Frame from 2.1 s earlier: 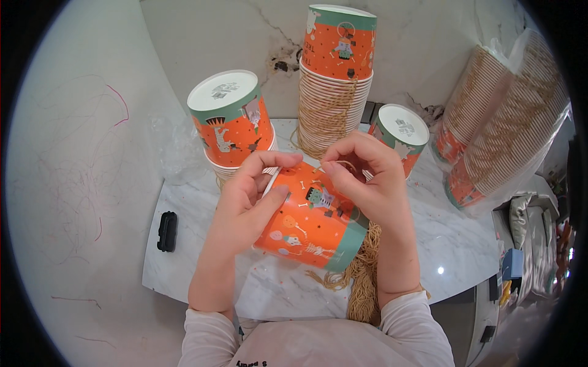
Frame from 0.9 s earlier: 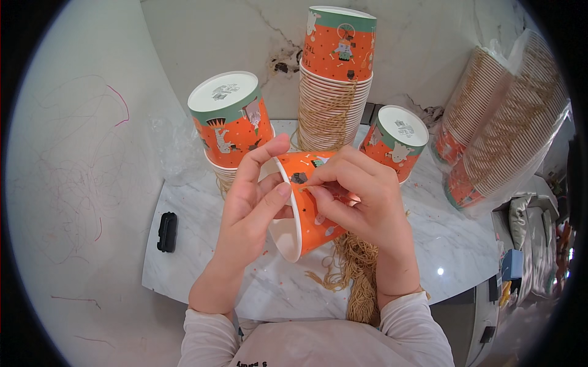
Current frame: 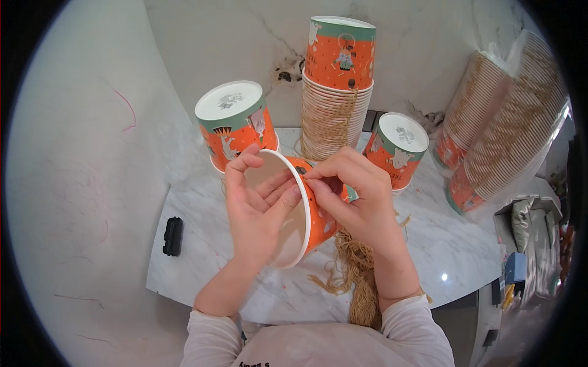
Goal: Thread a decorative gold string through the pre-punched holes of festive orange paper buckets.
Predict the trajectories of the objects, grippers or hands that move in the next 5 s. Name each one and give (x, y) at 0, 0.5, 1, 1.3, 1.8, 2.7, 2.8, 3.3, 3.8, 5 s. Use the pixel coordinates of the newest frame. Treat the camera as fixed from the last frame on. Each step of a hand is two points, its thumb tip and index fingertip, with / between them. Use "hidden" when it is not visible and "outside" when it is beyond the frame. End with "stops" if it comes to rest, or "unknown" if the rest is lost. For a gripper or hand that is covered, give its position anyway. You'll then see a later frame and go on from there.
orange paper bucket: (296, 206) (284, 210) (281, 221) (292, 243) (296, 250) (320, 262) (326, 271) (343, 285) (318, 265) (316, 255)
gold string: (305, 178) (303, 177) (292, 184) (294, 199) (297, 202) (294, 216) (300, 224) (289, 219) (279, 215) (292, 207)
left hand: (297, 191)/(262, 156) (299, 188)/(299, 183) (287, 196)/(283, 194) (287, 207)/(283, 204) (290, 205)/(283, 204) (299, 211)/(308, 187) (307, 221)/(321, 200) (259, 205)/(269, 194) (274, 207)/(268, 202) (277, 208)/(275, 202)
right hand: (312, 186)/(315, 176) (314, 182)/(315, 175) (307, 191)/(302, 184) (307, 203)/(304, 196) (310, 202)/(309, 199) (308, 225)/(305, 217) (313, 230)/(309, 222) (324, 240)/(322, 236) (296, 224)/(293, 219) (301, 188)/(299, 185)

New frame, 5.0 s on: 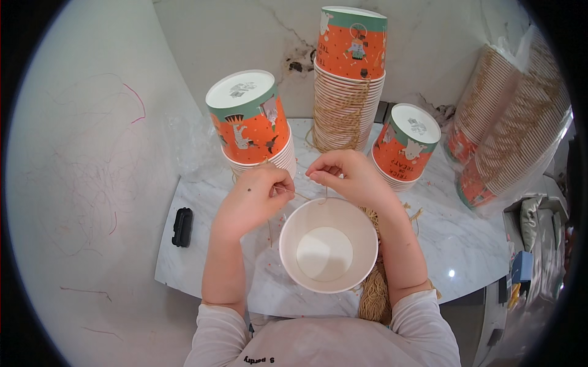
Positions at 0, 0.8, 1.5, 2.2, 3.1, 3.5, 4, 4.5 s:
orange paper bucket: (328, 245) (328, 246) (326, 244) (324, 238) (325, 240) (323, 203) (321, 220) (319, 203)
gold string: (305, 196) (308, 187) (314, 187) (312, 182) (316, 179) (319, 164) (315, 165) (313, 164)
left hand: (290, 197)/(287, 191) (303, 185)/(298, 181) (309, 178)/(312, 178) (305, 170)/(308, 171) (314, 163)/(312, 157) (312, 162)/(308, 153) (311, 162)/(306, 156) (308, 162)/(303, 157)
right hand: (314, 177)/(312, 174) (316, 188)/(311, 174) (320, 193)/(319, 177) (314, 177)/(317, 172) (320, 168)/(319, 163) (325, 156)/(322, 153) (323, 158)/(320, 153) (319, 164)/(315, 156)

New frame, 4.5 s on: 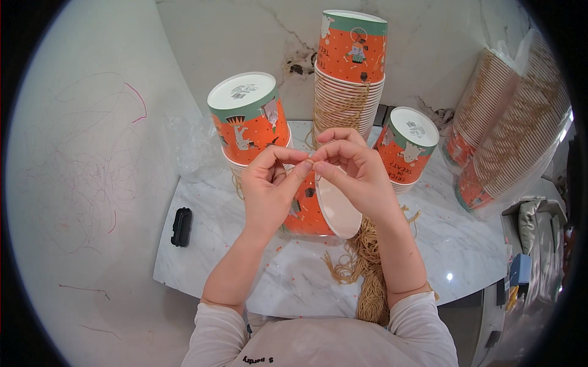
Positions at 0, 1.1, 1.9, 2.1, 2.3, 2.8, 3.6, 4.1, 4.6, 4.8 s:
orange paper bucket: (317, 204) (321, 205) (330, 211) (332, 216) (332, 221) (327, 226) (308, 241) (308, 242) (328, 233) (321, 218)
gold string: (311, 165) (314, 168) (319, 174) (320, 175) (319, 179) (326, 212) (289, 195) (290, 201) (268, 161) (265, 152)
left hand: (307, 163)/(302, 159) (307, 164)/(303, 167) (308, 180)/(304, 181) (309, 175)/(306, 177) (314, 176)/(310, 177) (297, 175)/(291, 161) (256, 155)/(234, 158) (282, 163)/(260, 164) (248, 152)/(235, 146) (227, 148)/(222, 141)
right hand: (317, 165)/(314, 158) (321, 162)/(318, 155) (338, 173)/(338, 168) (329, 180)/(328, 173) (323, 184)/(325, 177) (322, 199)/(326, 193) (322, 226)/(321, 221) (321, 259)/(309, 203) (343, 188)/(339, 178) (337, 179)/(335, 169)

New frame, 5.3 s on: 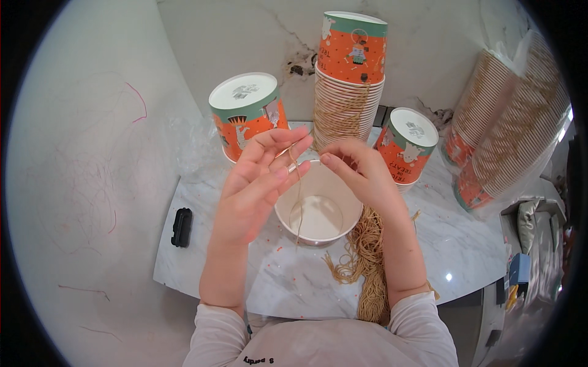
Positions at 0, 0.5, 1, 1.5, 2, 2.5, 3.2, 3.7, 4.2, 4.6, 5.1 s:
orange paper bucket: (318, 204) (297, 207) (297, 207) (297, 207) (297, 207) (297, 207) (297, 207) (296, 204) (324, 207) (322, 193) (320, 186)
gold string: (298, 179) (290, 155) (312, 218) (314, 200) (316, 204) (307, 194) (314, 187) (354, 152) (380, 151) (326, 166) (323, 167)
left hand: (283, 167)/(290, 133) (261, 158)/(258, 128) (291, 238)/(301, 210) (303, 197)/(308, 187) (306, 201)/(313, 196) (301, 193)/(300, 195) (305, 195)/(301, 193) (303, 240)/(309, 225) (304, 215)/(309, 185) (310, 194)/(307, 156) (315, 199)/(313, 158)
right hand: (324, 163)/(327, 156) (324, 171)/(317, 169) (357, 141)/(339, 148) (345, 168)/(332, 184) (305, 213)/(300, 172) (317, 195)/(316, 188) (326, 180)/(327, 175) (389, 129)/(390, 128) (397, 128)/(397, 124) (339, 168)/(339, 160) (340, 171)/(340, 164)

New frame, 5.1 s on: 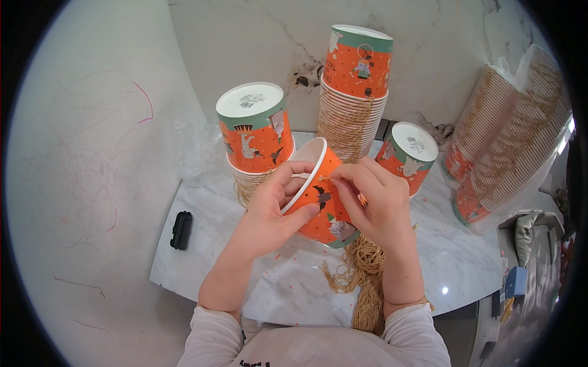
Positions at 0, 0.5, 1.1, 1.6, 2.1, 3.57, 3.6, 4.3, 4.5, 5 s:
orange paper bucket: (322, 197) (323, 198) (310, 208) (309, 229) (318, 258) (335, 258) (335, 258) (339, 248) (337, 249) (332, 248)
gold string: (325, 179) (327, 179) (317, 187) (315, 191) (311, 210) (320, 212) (321, 211) (322, 195) (320, 193) (311, 238)
left hand: (316, 209)/(316, 170) (317, 201)/(318, 170) (309, 186)/(314, 181) (309, 198)/(305, 194) (307, 203)/(301, 201) (320, 210)/(321, 210) (321, 207)/(323, 207) (317, 189)/(317, 199) (315, 184)/(315, 191) (318, 189)/(317, 169)
right hand: (341, 184)/(342, 176) (340, 184)/(339, 176) (329, 193)/(329, 183) (331, 197)/(330, 192) (320, 209)/(322, 203) (335, 217)/(332, 209) (336, 216)/(333, 209) (335, 206)/(336, 199) (334, 206)/(334, 200) (331, 206)/(330, 198)

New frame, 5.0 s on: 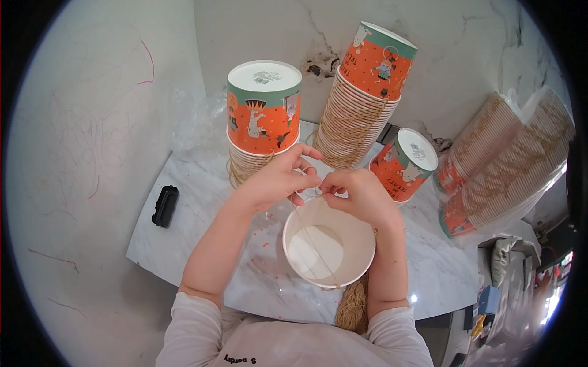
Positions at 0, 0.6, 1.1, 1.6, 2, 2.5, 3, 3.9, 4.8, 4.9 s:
orange paper bucket: (328, 242) (322, 243) (327, 237) (325, 234) (325, 235) (326, 234) (323, 236) (321, 231) (300, 211) (299, 210)
gold string: (306, 229) (301, 235) (314, 233) (318, 219) (318, 224) (313, 222) (308, 224) (310, 229) (331, 177) (330, 177)
left hand: (322, 180)/(321, 160) (301, 185)/(299, 180) (309, 185)/(306, 179) (321, 177)/(317, 172) (319, 178)/(317, 175) (317, 179)/(314, 177) (323, 179)/(319, 174) (328, 187)/(331, 170) (323, 179)/(319, 175) (326, 180)/(321, 176)
right hand: (331, 199)/(330, 191) (336, 178)/(338, 176) (338, 168)/(336, 165) (330, 173)/(327, 168) (326, 174)/(323, 162) (334, 178)/(333, 171) (332, 175)/(332, 170) (339, 169)/(339, 163) (336, 172)/(336, 167) (335, 172)/(335, 167)

